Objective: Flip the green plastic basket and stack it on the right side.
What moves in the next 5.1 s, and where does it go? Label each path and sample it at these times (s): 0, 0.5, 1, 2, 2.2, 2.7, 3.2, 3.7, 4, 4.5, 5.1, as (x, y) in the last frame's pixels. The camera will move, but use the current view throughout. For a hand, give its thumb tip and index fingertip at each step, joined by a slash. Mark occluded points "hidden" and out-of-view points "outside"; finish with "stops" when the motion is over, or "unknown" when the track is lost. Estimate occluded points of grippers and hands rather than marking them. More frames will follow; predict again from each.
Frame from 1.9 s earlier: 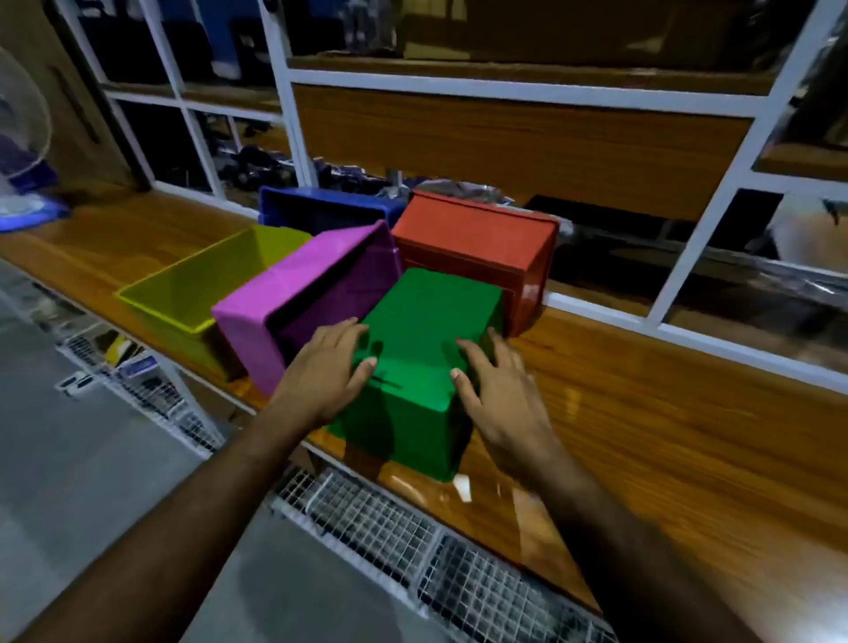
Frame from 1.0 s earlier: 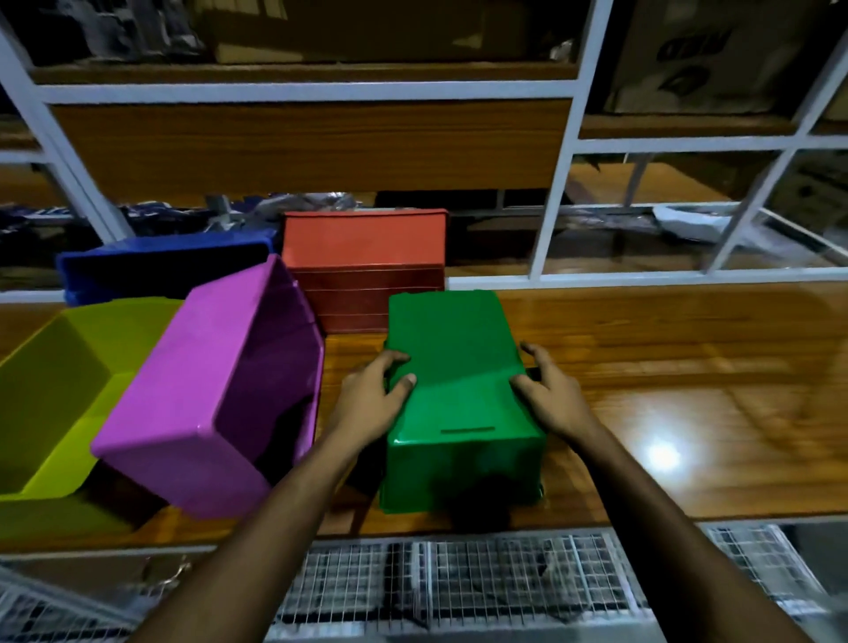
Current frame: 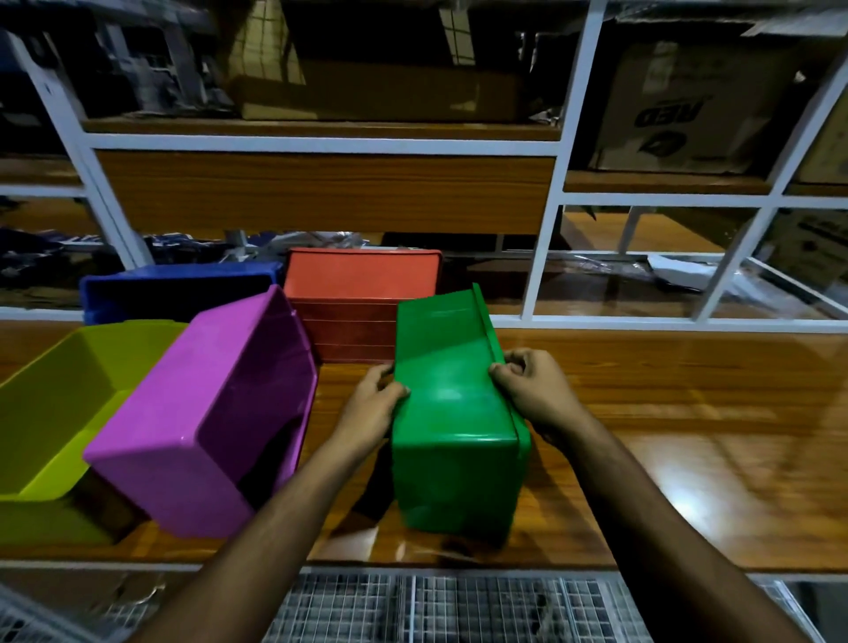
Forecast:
green plastic basket: (457, 414) (428, 417) (425, 430) (436, 491) (435, 448) (439, 425) (530, 421) outside outside outside outside
left hand: (410, 386)/(403, 365) (402, 356)/(397, 346) (349, 418)/(347, 418) (403, 395)/(404, 383) (370, 395)/(371, 385) (366, 398)/(363, 401) (441, 394)/(459, 378) (777, 462)/(798, 451) outside outside outside
right hand: (489, 371)/(487, 368) (475, 359)/(463, 352) (489, 409)/(490, 402) (484, 395)/(473, 362) (495, 404)/(496, 368) (498, 404)/(498, 400) (605, 423)/(601, 410) outside outside outside outside

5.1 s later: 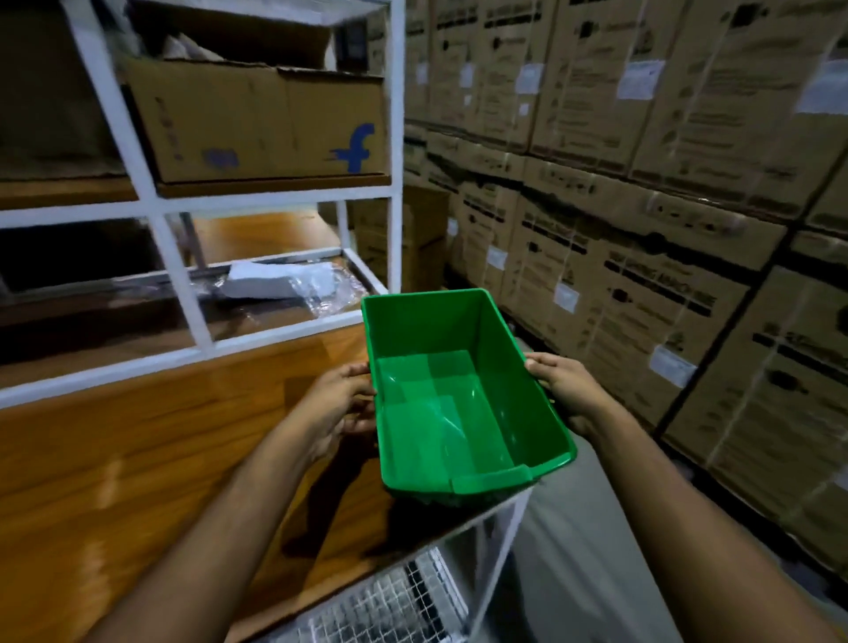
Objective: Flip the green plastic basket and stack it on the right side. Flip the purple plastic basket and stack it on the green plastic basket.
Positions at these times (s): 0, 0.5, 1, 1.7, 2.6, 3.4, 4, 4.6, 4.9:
green plastic basket: (454, 395) (430, 412) (433, 413) (442, 409) (441, 407) (439, 406) (439, 396) stops
left hand: (374, 391)/(385, 369) (381, 420)/(393, 395) (390, 424)/(403, 400) (402, 424)/(415, 401) (402, 424)/(401, 401) (396, 425)/(395, 403) (370, 409)/(356, 394) (29, 612)/outside outside
right hand: (525, 363)/(513, 361) (506, 366)/(489, 363) (512, 371)/(496, 368) (520, 367)/(504, 366) (523, 366)/(505, 365) (522, 368)/(505, 368) (512, 341)/(506, 325) (203, 476)/(201, 417) outside

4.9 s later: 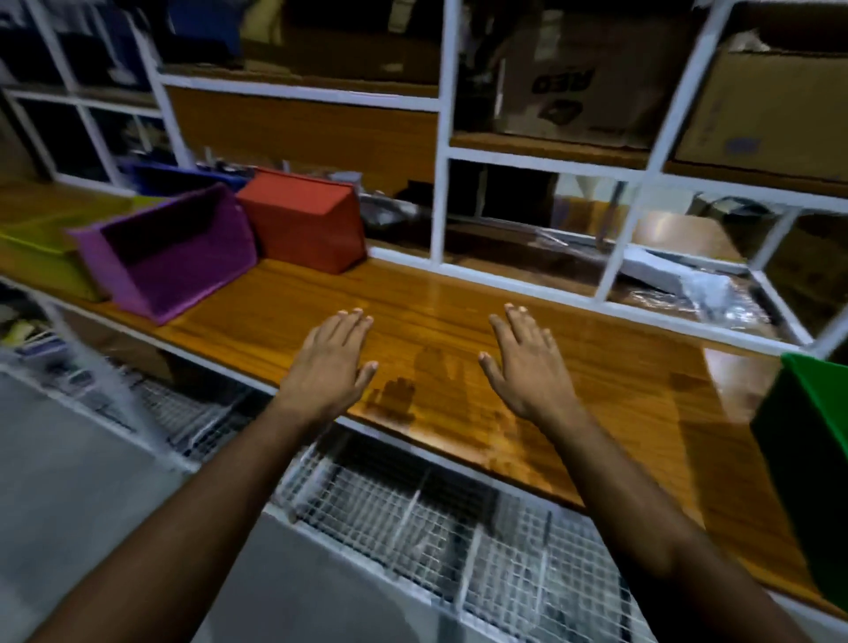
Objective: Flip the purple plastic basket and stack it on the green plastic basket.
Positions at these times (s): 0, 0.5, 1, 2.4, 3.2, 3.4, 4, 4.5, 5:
purple plastic basket: (170, 252) (170, 252) (170, 252) (261, 304) (243, 322) (241, 308) (253, 301) (246, 293) (283, 308)
left hand: (378, 359)/(368, 315) (196, 313)/(199, 275) (154, 232)/(153, 201) (214, 250)/(221, 229) (237, 252)/(244, 252) (215, 254)/(214, 251) (188, 240)/(195, 242) (171, 252)/(190, 248) (227, 258)/(247, 249)
right hand: (481, 351)/(495, 312) (276, 300)/(297, 268) (189, 250)/(212, 225) (272, 263)/(277, 259) (254, 261)/(259, 245) (256, 267)/(271, 247) (257, 275)/(286, 276) (260, 279)/(257, 273) (301, 314)/(301, 299)

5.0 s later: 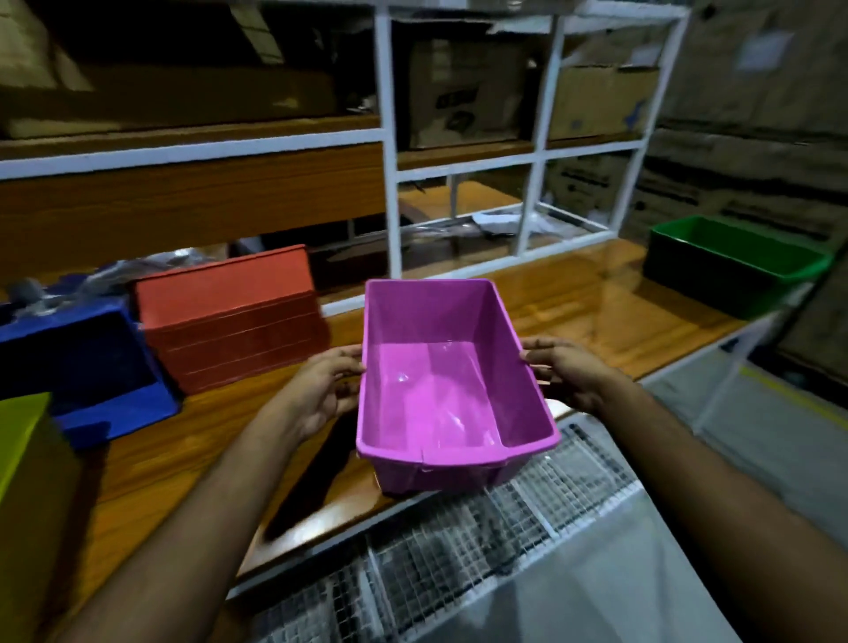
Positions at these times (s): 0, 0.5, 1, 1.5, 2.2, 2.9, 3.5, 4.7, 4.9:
purple plastic basket: (444, 384) (814, 371) outside outside (823, 190) (799, 216) (786, 234) (831, 217) (831, 217)
left hand: (364, 374)/(377, 350) (714, 325)/(735, 315) outside (836, 196)/(845, 187) (764, 193)/(764, 182) (738, 231)/(736, 224) (730, 248)/(731, 245) (751, 236)/(713, 233) (729, 264)/(703, 241)
right hand: (518, 360)/(504, 349) outside outside outside (812, 180)/(807, 177) (784, 211)/(772, 210) (770, 229)/(764, 234) (776, 212)/(750, 204) (758, 228)/(730, 210)

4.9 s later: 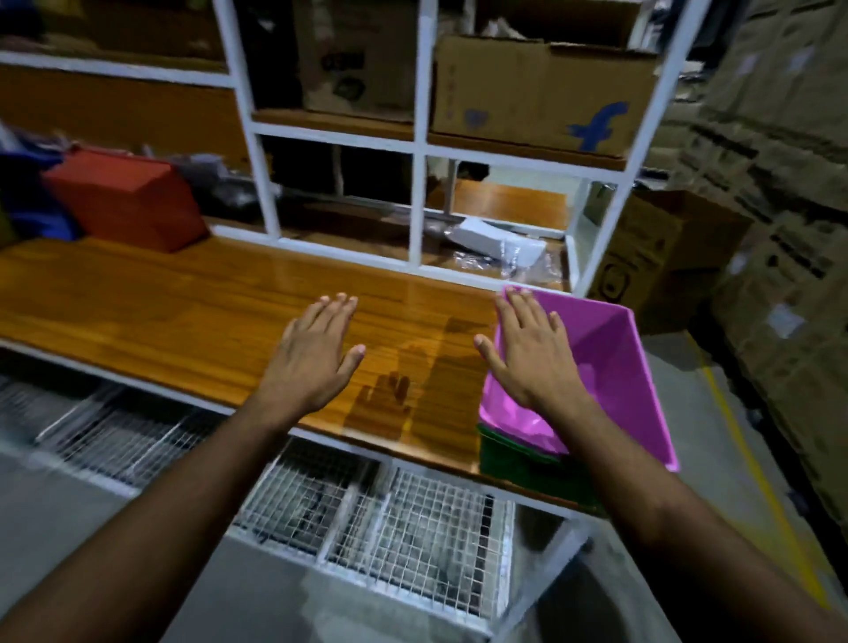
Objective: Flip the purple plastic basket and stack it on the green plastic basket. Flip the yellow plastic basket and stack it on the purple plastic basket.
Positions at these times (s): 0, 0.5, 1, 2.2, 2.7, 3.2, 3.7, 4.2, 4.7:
yellow plastic basket: (5, 228) (5, 228) (5, 228) outside outside (21, 247) (12, 251) (42, 276) (72, 285)
left hand: (363, 344)/(351, 295) (75, 335)/(56, 287) outside outside outside outside outside outside outside
right hand: (480, 333)/(500, 294) (170, 324)/(205, 281) outside/(35, 253) outside outside outside outside (21, 242)/(39, 230) outside/(3, 232)

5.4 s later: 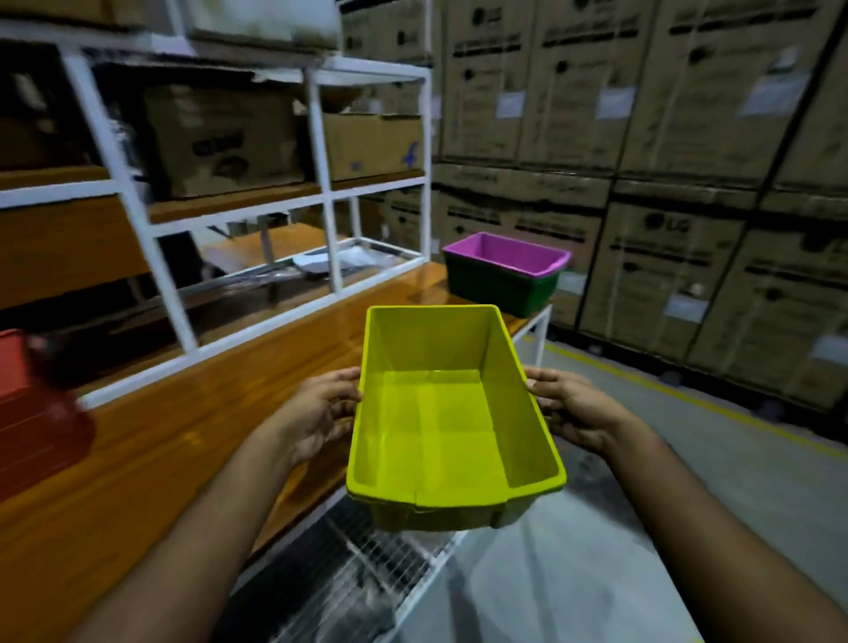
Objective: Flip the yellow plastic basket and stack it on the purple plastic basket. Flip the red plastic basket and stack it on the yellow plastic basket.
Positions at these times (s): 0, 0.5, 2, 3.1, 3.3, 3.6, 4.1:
yellow plastic basket: (444, 415) (597, 333) (519, 226) (506, 262) stops
left hand: (362, 400)/(373, 373) (544, 301)/(552, 285) (506, 207)/(506, 200) (497, 260)/(488, 256) (497, 257)/(484, 253) (493, 266)/(473, 255) (416, 332)/(378, 313)
right hand: (515, 385)/(503, 377) (680, 313)/(668, 301) (541, 196)/(529, 199) (532, 237)/(523, 240) (527, 239)/(518, 232) (510, 244)/(496, 236) (445, 299)/(420, 278)

